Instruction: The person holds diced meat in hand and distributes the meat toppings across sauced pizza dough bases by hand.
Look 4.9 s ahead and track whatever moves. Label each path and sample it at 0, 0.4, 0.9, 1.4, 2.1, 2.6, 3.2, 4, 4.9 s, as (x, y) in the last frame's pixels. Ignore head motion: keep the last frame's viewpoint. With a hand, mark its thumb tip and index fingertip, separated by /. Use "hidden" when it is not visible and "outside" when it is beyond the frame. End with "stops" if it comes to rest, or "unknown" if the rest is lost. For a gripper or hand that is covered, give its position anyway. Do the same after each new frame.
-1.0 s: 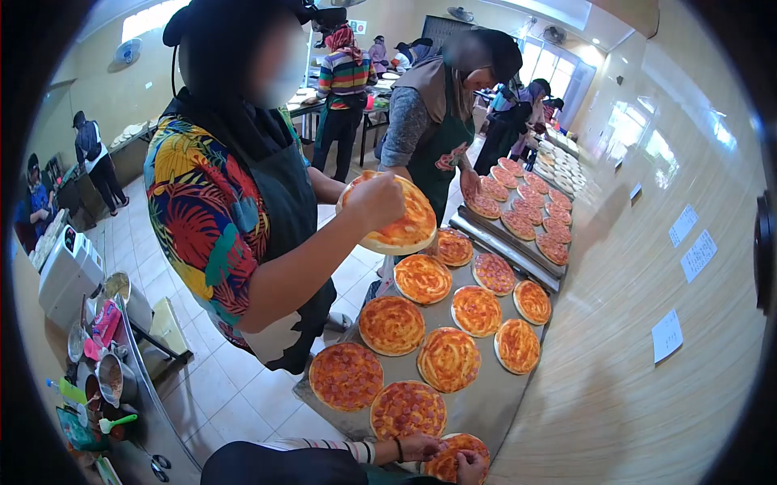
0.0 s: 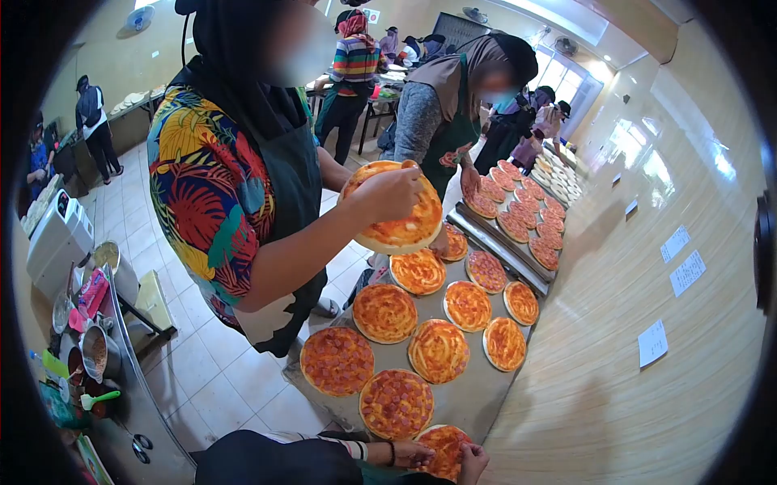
handful of pink diced meat: hidden (423, 457) (424, 446) (424, 428) (425, 426) (421, 433) (411, 444) (399, 452) (401, 446)
left hand: (435, 449)/(433, 454) (432, 453)/(429, 458) (425, 448)/(426, 451) (429, 434)/(429, 435) (434, 434)/(431, 437) (427, 440)/(427, 442) (414, 442)/(418, 445) (404, 451)/(404, 450) (405, 440)/(408, 441)
right hand: (465, 445)/(464, 447) (467, 449)/(470, 449) (476, 438)/(475, 438) (456, 432)/(460, 434) (445, 435)/(444, 438) (433, 439)/(432, 438) (418, 452)/(423, 449) (420, 451)/(422, 451) (429, 459)/(429, 456)

